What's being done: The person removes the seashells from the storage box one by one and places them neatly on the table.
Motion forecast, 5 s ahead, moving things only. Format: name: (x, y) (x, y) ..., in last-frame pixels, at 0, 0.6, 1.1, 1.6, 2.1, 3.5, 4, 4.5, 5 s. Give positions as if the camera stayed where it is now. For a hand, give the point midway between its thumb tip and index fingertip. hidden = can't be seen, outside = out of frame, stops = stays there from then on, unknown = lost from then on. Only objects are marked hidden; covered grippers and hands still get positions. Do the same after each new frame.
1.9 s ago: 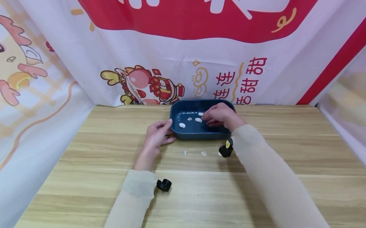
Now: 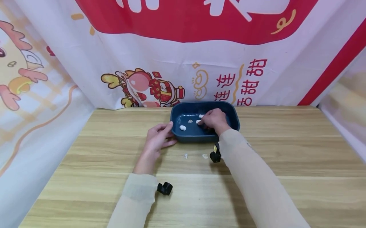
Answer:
broad white seashell: (198, 122) (199, 121) (198, 122) (198, 117) (200, 116) (191, 168) (189, 176) stops
right hand: (198, 122) (198, 120) (197, 120) (197, 115) (200, 114) (190, 165) (188, 173) stops

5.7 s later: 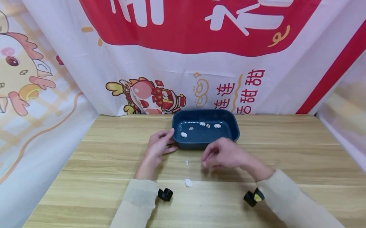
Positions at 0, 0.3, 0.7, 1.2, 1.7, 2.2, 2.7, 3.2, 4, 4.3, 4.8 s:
right hand: (200, 162) (212, 138) (213, 127) (208, 123) (206, 125) (206, 125) (205, 126) stops

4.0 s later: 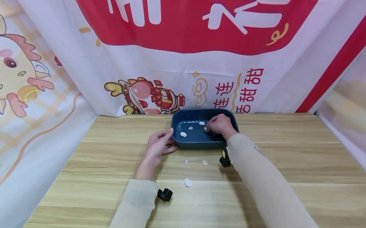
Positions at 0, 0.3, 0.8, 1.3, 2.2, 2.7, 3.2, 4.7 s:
small brownish seashell: (205, 129) (205, 129) (205, 129) (204, 130) (203, 131) (200, 131) (204, 129) (209, 170)
right hand: (203, 128) (203, 128) (204, 128) (203, 128) (201, 130) (199, 131) (203, 129) (206, 170)

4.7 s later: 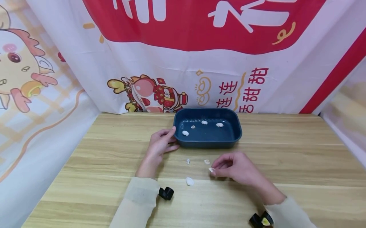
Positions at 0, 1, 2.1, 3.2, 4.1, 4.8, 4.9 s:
small brownish seashell: (212, 170) (208, 178) stops
right hand: (209, 169) (205, 177) (206, 177) (206, 177) (218, 146) (194, 128) (191, 128)

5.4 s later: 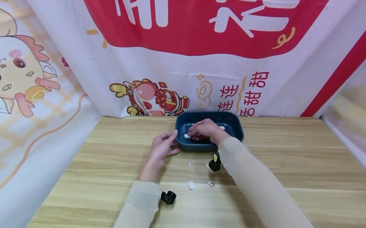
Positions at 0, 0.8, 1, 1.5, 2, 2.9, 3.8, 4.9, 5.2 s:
oval white seashell: (187, 136) (187, 136) (186, 136) (187, 137) (187, 137) (187, 137) (201, 130) (226, 161) (231, 171)
right hand: (186, 132) (185, 134) (184, 135) (184, 135) (184, 136) (184, 136) (199, 130) (223, 160) (227, 171)

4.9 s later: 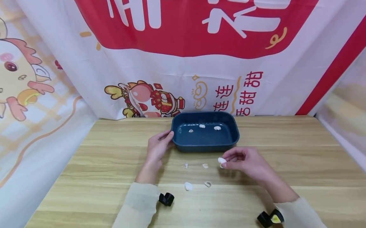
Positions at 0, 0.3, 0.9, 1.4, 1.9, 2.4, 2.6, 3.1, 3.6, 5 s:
oval white seashell: (222, 161) (227, 170) (229, 181) stops
right hand: (219, 160) (223, 170) (225, 181) (223, 182) (223, 181) (223, 181) (223, 180) (222, 179) (222, 160) (188, 129)

